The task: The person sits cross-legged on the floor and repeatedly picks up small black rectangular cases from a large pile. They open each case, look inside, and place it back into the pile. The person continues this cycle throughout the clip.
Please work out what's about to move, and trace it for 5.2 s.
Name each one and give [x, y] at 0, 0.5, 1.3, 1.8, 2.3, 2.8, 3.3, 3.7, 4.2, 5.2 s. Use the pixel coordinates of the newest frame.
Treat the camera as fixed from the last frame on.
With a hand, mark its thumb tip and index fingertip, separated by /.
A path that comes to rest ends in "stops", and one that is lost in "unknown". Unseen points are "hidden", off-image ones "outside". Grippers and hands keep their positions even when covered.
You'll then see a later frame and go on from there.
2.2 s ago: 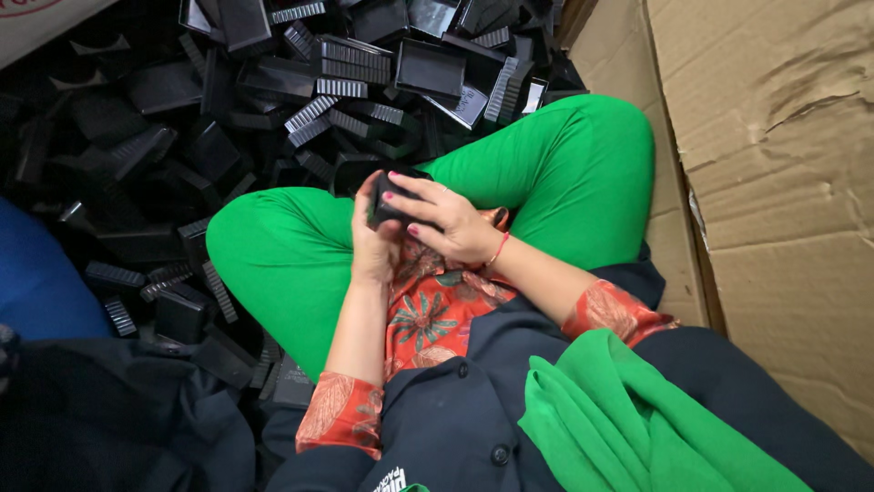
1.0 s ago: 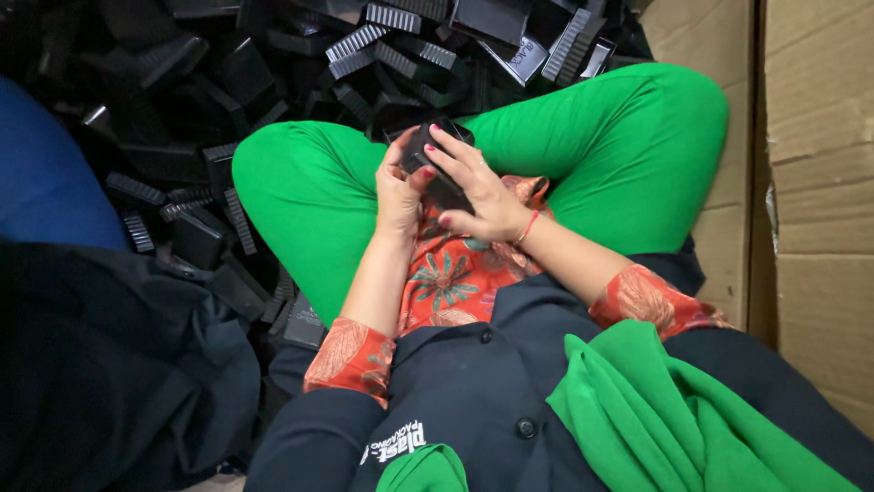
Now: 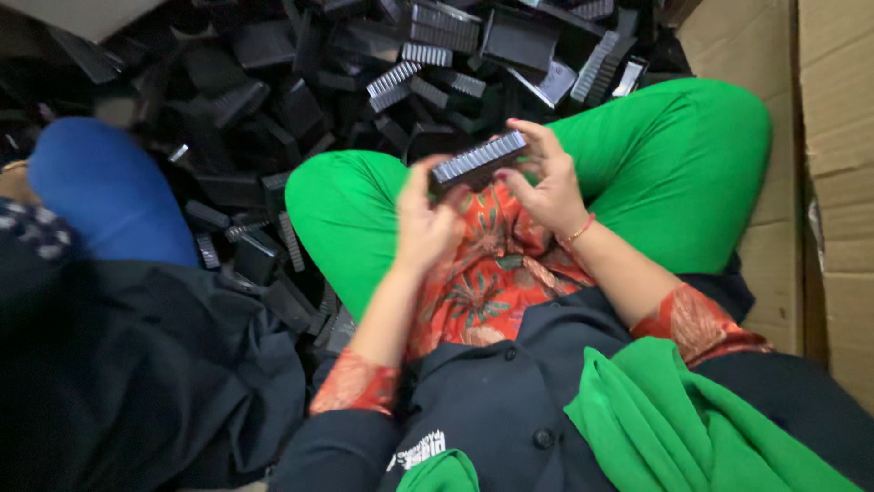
black ribbed case half: hidden [459, 152] [488, 125] [485, 122] [487, 147] [543, 113] [518, 122] [483, 152] [491, 161] [491, 171]
black plastic case half: hidden hidden [427, 152] [461, 164] [465, 181] [461, 238] [482, 186] [467, 171] [479, 167] [485, 177]
left hand: [455, 180]/[438, 152] [322, 28]/[306, 12] [407, 144]/[419, 125] [471, 199]/[442, 122] [500, 208]/[469, 141] [477, 243]/[440, 171] [476, 198]/[460, 141] [468, 167]/[458, 135] [476, 167]/[471, 152] [471, 167]/[466, 157]
right hand: [501, 172]/[508, 133] [500, 159]/[501, 131] [505, 149]/[504, 117] [506, 149]/[509, 90] [492, 170]/[495, 107] [571, 119]/[548, 75] [534, 135]/[524, 97] [499, 168]/[486, 133] [510, 163]/[495, 136] [496, 194]/[486, 144]

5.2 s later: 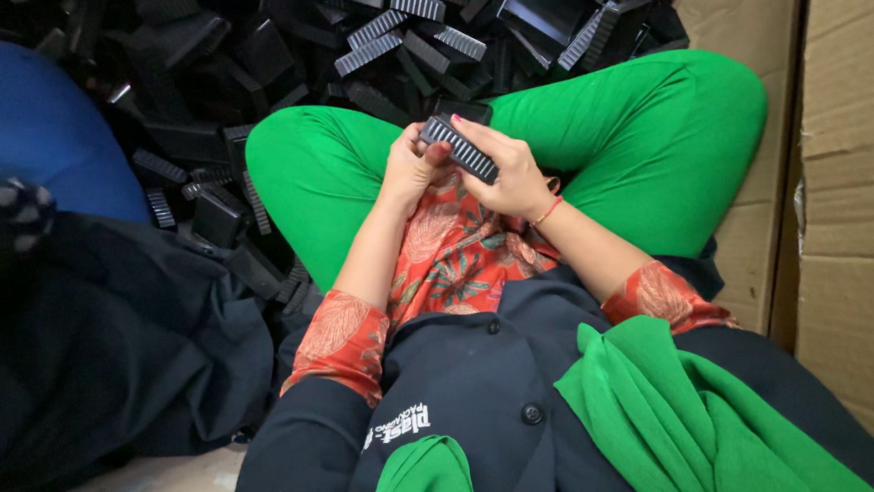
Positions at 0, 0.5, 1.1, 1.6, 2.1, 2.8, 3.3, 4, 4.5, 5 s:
black ribbed case half: [544, 14] [544, 14] [544, 14] [544, 14] [544, 14] [530, 3] outside [517, 76] [534, 70] [457, 161]
black plastic case half: hidden hidden hidden hidden hidden hidden hidden hidden [394, 70] [446, 164]
left hand: [441, 142]/[437, 130] [431, 134]/[414, 128] [348, 130]/[309, 117] [359, 163]/[311, 98] [251, 214]/[213, 203] [496, 274]/[483, 240] [495, 252]/[511, 213] [420, 37]/outside [357, 61]/[353, 11] [435, 170]/[443, 113]
right hand: [464, 172]/[455, 120] [465, 173]/[459, 140] [496, 204]/[523, 194] [505, 138]/[497, 125] [471, 183]/[473, 125] [517, 35]/outside [536, 29]/[545, 11] [535, 89]/[558, 76] [549, 87]/[572, 40] [468, 175]/[462, 126]

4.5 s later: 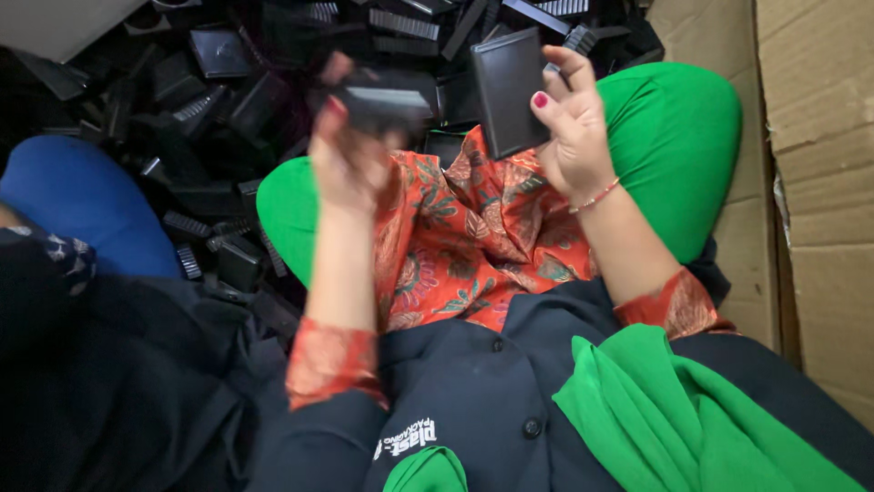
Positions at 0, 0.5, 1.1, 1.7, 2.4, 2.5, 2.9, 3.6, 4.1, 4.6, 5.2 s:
black ribbed case half: [513, 93] [452, 185] [448, 173] [433, 179] hidden hidden hidden hidden hidden hidden hidden
black plastic case half: [382, 109] [442, 189] [438, 179] [431, 183] hidden hidden hidden hidden hidden hidden hidden
black plastic case half: hidden hidden hidden hidden [446, 149] [446, 149] [446, 149] [446, 149] [471, 95] [453, 126] [453, 126]
left hand: [346, 106]/[340, 62] [431, 196]/[435, 142] [437, 188]/[420, 142] [402, 179]/[401, 150] [229, 32]/[125, 5] [260, 51]/[164, 7] [350, 220]/[347, 206] [509, 273]/[501, 245] [494, 250]/[496, 205] [481, 199]/[486, 182] [471, 198]/[472, 183]
right hand: [529, 107]/[544, 61] [464, 198]/[455, 152] [457, 195]/[443, 150] [453, 210]/[438, 163] [474, 162]/[478, 131] [490, 167]/[492, 122] [528, 206]/[537, 205] [472, 183]/[460, 156] [497, 131]/[499, 94] [515, 189]/[506, 189] [492, 275]/[492, 270]

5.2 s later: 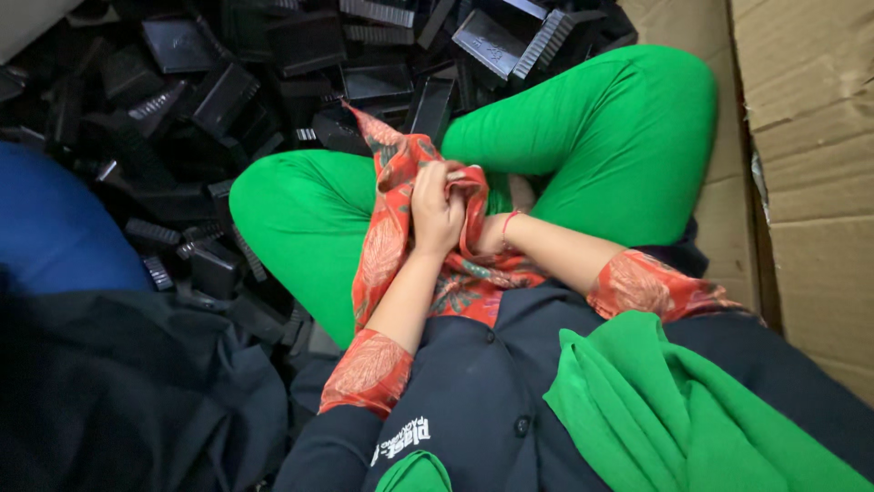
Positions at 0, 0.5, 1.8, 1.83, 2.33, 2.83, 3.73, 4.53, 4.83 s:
black plastic case half: [433, 109] [433, 109] [400, 114] [402, 111] [411, 11] [409, 7] hidden hidden hidden
black ribbed case half: hidden hidden [502, 13] [486, 8] [437, 14] outside hidden hidden hidden
left hand: [454, 184]/[455, 169] [441, 184]/[439, 170] [355, 92]/[400, 75] [361, 89]/[397, 71] [429, 48]/[382, 3] [434, 34]/outside unknown
right hand: [477, 263]/[477, 258] [479, 238]/[481, 230] [520, 27]/[526, 9] [513, 23]/[520, 7] [448, 37]/outside [444, 62]/outside outside [465, 17]/outside [464, 23]/outside

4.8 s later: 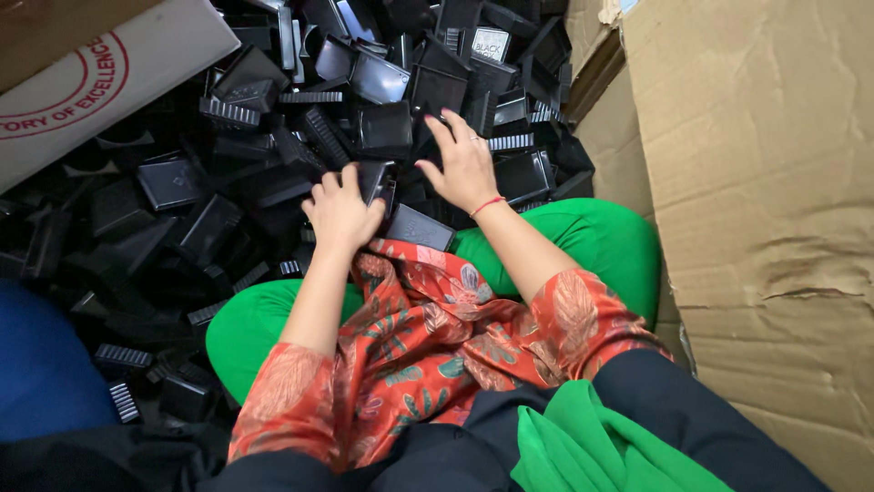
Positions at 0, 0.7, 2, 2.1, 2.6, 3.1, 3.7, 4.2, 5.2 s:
black plastic case half: [374, 186] [361, 212] [397, 208] [398, 209] [398, 251] hidden hidden hidden hidden
black ribbed case half: [437, 98] [385, 137] [380, 184] [385, 189] [386, 232] hidden hidden hidden hidden
black plastic case half: hidden hidden [359, 181] [359, 181] [359, 181] [359, 181] [332, 176] [320, 205] [387, 197]
black ribbed case half: hidden hidden hidden hidden hidden hidden [485, 124] [415, 125] [396, 188]
left hand: [366, 212]/[339, 176] [351, 236]/[334, 173] [417, 234]/[360, 169] [417, 235]/[361, 171] [389, 259]/[347, 228] unknown
right hand: [422, 164]/[432, 126] [436, 137]/[433, 130] [431, 212]/[413, 175] [429, 217]/[411, 178] [420, 265]/[396, 237] [522, 135]/[532, 99] [491, 164]/[487, 145] [445, 154]/[439, 128] [419, 204]/[399, 167]

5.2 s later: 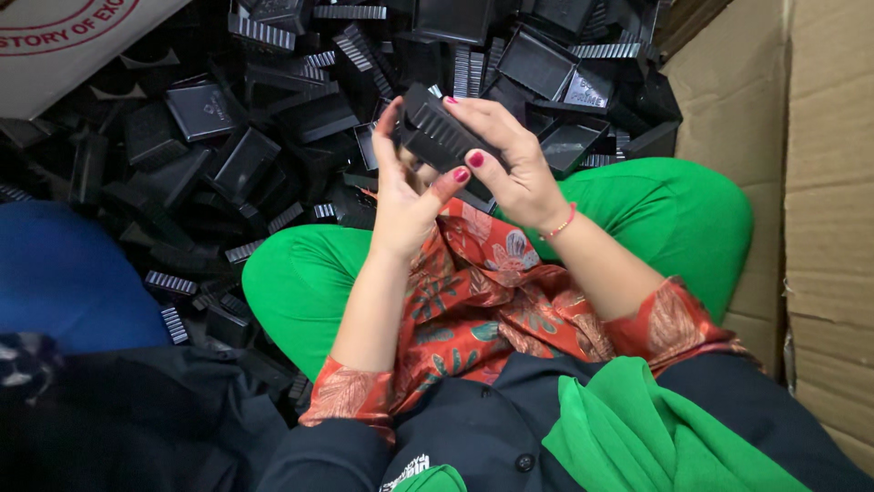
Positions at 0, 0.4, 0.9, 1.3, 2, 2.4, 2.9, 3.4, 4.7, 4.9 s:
black plastic case half: [437, 145] [433, 154] [421, 200] hidden hidden hidden hidden hidden hidden hidden
black ribbed case half: [448, 134] [437, 148] [424, 189] hidden hidden hidden hidden hidden hidden hidden
black plastic case half: hidden hidden [406, 128] [406, 128] [400, 134] [353, 107] [397, 121] [422, 139] hidden hidden
black ribbed case half: hidden hidden hidden hidden hidden hidden [434, 7] [442, 130] hidden hidden
left hand: [457, 172]/[394, 101] [433, 168]/[392, 120] [410, 201]/[347, 180] unknown
right hand: [473, 157]/[454, 110] [460, 184]/[441, 127] [456, 202]/[432, 164] [550, 72]/[587, 6] [445, 163]/[440, 120] [424, 70]/[413, 38] [490, 51]/[477, 26] [455, 170]/[433, 115] [529, 66]/[530, 42] [489, 131]/[501, 105]

